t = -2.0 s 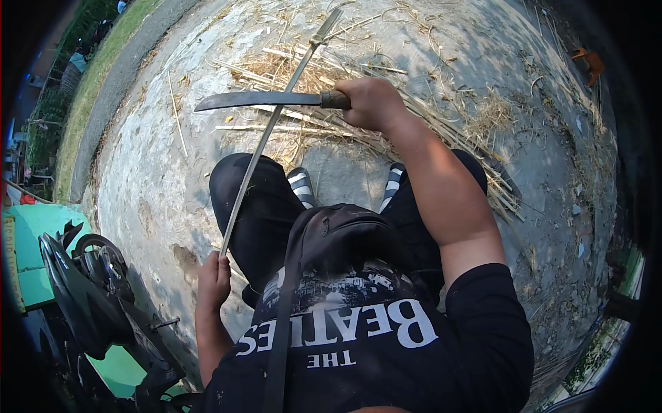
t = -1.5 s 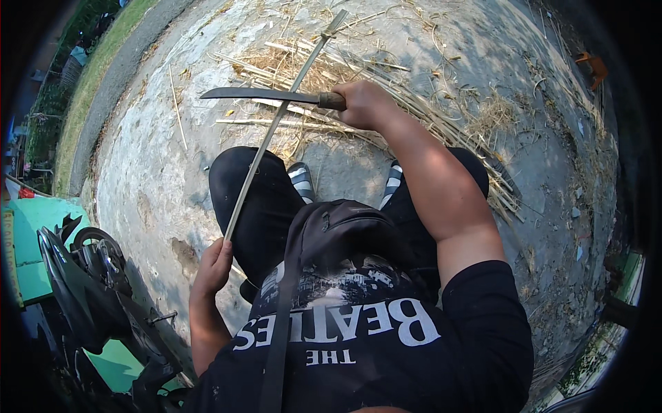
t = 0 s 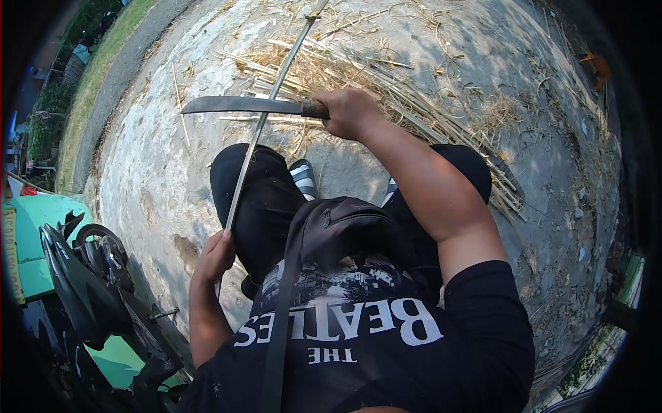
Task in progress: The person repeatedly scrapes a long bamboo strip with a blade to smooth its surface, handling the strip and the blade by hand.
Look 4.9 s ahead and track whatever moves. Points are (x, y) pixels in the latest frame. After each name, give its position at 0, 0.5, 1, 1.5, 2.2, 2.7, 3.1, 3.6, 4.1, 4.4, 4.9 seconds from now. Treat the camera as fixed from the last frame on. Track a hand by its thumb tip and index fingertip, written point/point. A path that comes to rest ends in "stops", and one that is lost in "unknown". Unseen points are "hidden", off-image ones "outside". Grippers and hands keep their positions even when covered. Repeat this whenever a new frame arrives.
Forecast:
machete with wooden handle: (257, 104) (265, 84) (267, 93) (266, 99) (301, 61) (313, 46) (293, 63) (264, 103) (294, 70) (259, 136) (268, 110)
long bamboo strip: (261, 126) (265, 122) (263, 128) (267, 130) (273, 130) (273, 129) (274, 126) (264, 137) (268, 145) stops
right hand: (327, 116)/(324, 109) (334, 108)/(332, 100) (342, 109)/(338, 103) (336, 116)/(331, 109) (350, 100)/(347, 93) (357, 91)/(356, 83) (350, 100)/(348, 92) (336, 118)/(330, 110) (353, 106)/(345, 99) (334, 132)/(325, 127) (339, 125)/(332, 117)

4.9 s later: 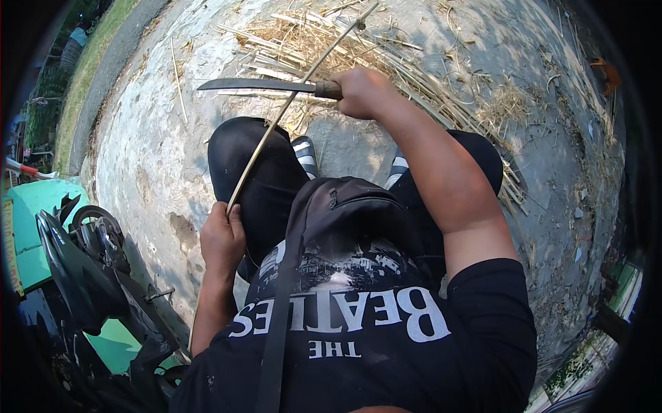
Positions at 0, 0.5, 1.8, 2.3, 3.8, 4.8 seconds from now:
machete with wooden handle: (271, 85) (289, 55) (269, 71) (289, 49) (257, 97) (271, 76)
long bamboo strip: (274, 123) (274, 126) (257, 123) (260, 119) (267, 116) (272, 105)
left hand: (236, 205)/(231, 214) (237, 201)/(230, 211) (230, 190)/(227, 208) stops
right hand: (346, 103)/(338, 94) (355, 93)/(349, 83) (345, 96)/(340, 88) (349, 91)/(346, 86) (332, 106)/(328, 97) (347, 91)/(341, 82)

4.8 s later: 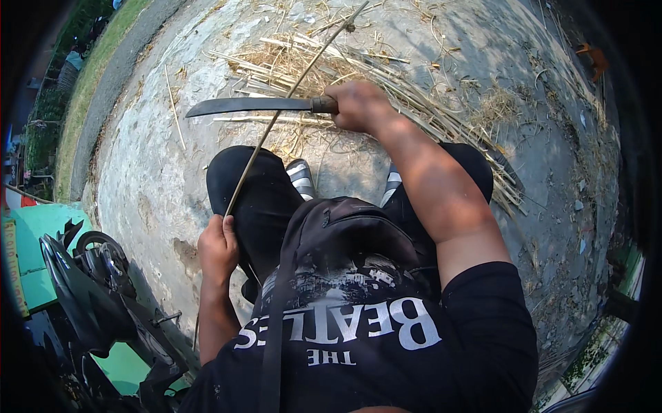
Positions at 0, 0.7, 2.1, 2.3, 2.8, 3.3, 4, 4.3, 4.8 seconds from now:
machete with wooden handle: (263, 103) (267, 86) (265, 88) (243, 137) (298, 54) (340, 31) (344, 24) (254, 142) (246, 145)
long bamboo strip: (266, 132) (260, 124) (263, 126) (264, 123) (264, 127) (267, 136) (264, 126) (259, 126) (254, 123)
left hand: (230, 217)/(225, 230) (227, 211)/(225, 225) (229, 215)/(226, 229) (229, 214)/(225, 227) (227, 210)/(223, 222) (229, 209)/(223, 222) (224, 210)/(221, 224) (221, 205)/(222, 221) (216, 204)/(221, 225)
right hand: (337, 114)/(331, 105) (334, 110)/(330, 103) (334, 115)/(327, 106) (323, 134)/(315, 127) (351, 101)/(348, 93) (369, 84)/(371, 78) (367, 80)/(372, 75) (327, 128)/(323, 119) (322, 135)/(312, 129)

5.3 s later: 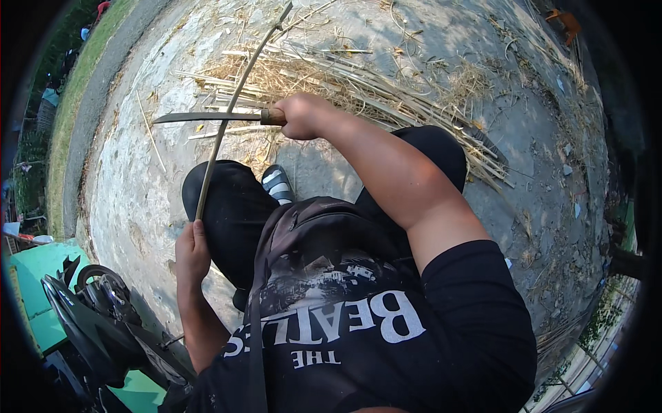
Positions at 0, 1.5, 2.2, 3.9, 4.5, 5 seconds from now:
machete with wooden handle: (219, 116) (222, 153) (224, 133) (214, 96) (227, 97) (228, 101)
long bamboo strip: (218, 139) (225, 144) (223, 161) (237, 170) (241, 177) (239, 188)
left hand: (197, 221)/(203, 238) (208, 214)/(213, 228) (209, 211)/(213, 226) unknown
right hand: (291, 129)/(283, 123) (281, 147)/(286, 126) (293, 131)/(291, 121) (266, 142)/(267, 129) (272, 143)/(273, 129) (275, 143)/(279, 130)

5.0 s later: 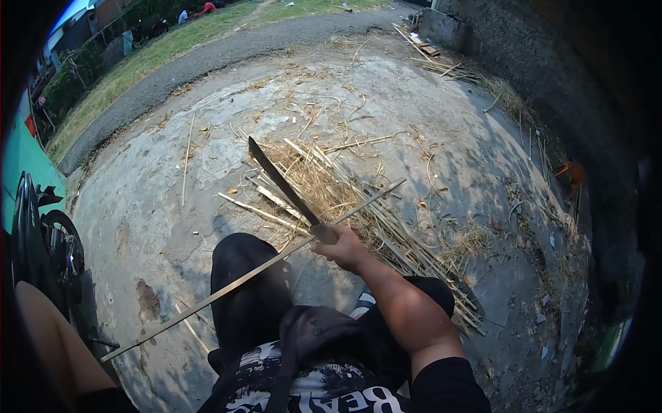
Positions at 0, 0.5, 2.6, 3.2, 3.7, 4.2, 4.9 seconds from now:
machete with wooden handle: (289, 192) (287, 196) (269, 205) (275, 202) (293, 191) (275, 214) (303, 194)
long bamboo strip: (264, 266) (256, 274) (264, 263) (275, 254) (274, 246) (271, 245) (270, 241)
left hand: (354, 363)/(345, 338) (320, 384)/(306, 355) unknown
right hand: (311, 246)/(316, 237) (310, 249)/(312, 235) (302, 255)/(304, 237) (324, 240)/(324, 213) (340, 229)/(344, 223) (327, 244)/(328, 235) (345, 230)/(344, 224)

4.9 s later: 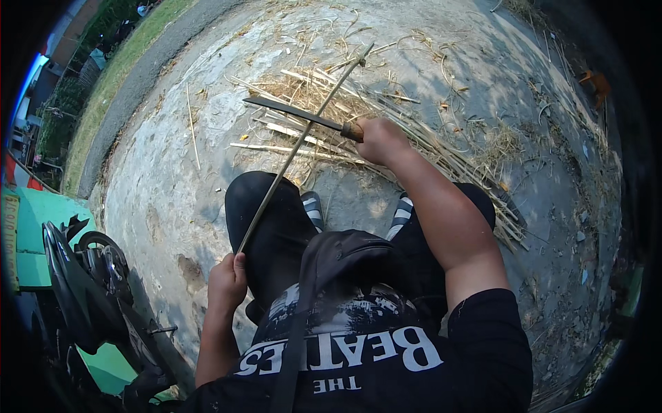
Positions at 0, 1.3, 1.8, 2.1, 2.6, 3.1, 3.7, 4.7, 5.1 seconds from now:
machete with wooden handle: (304, 115) (272, 141) (267, 162) (321, 88) (309, 105) (301, 114) (280, 133) (266, 195) (290, 107)
long bamboo strip: (281, 173) (279, 166) (277, 173) (284, 170) (285, 164) (282, 163) (281, 168) (274, 155) (276, 161)
left hand: (241, 253)/(237, 268) (245, 247)/(240, 263) (244, 249)/(239, 264) (244, 249)/(239, 265) (235, 254)/(238, 269) (238, 249)/(238, 265) (238, 251)/(235, 265) (228, 279)/(231, 294) (227, 277)/(226, 290)
right hand: (359, 143)/(358, 136) (337, 156)/(339, 150) (339, 155)/(342, 148) (367, 129)/(371, 123) (360, 143)/(358, 137) (360, 145)/(357, 138) (349, 151)/(348, 143) (332, 161)/(334, 158) (350, 141)/(352, 134)

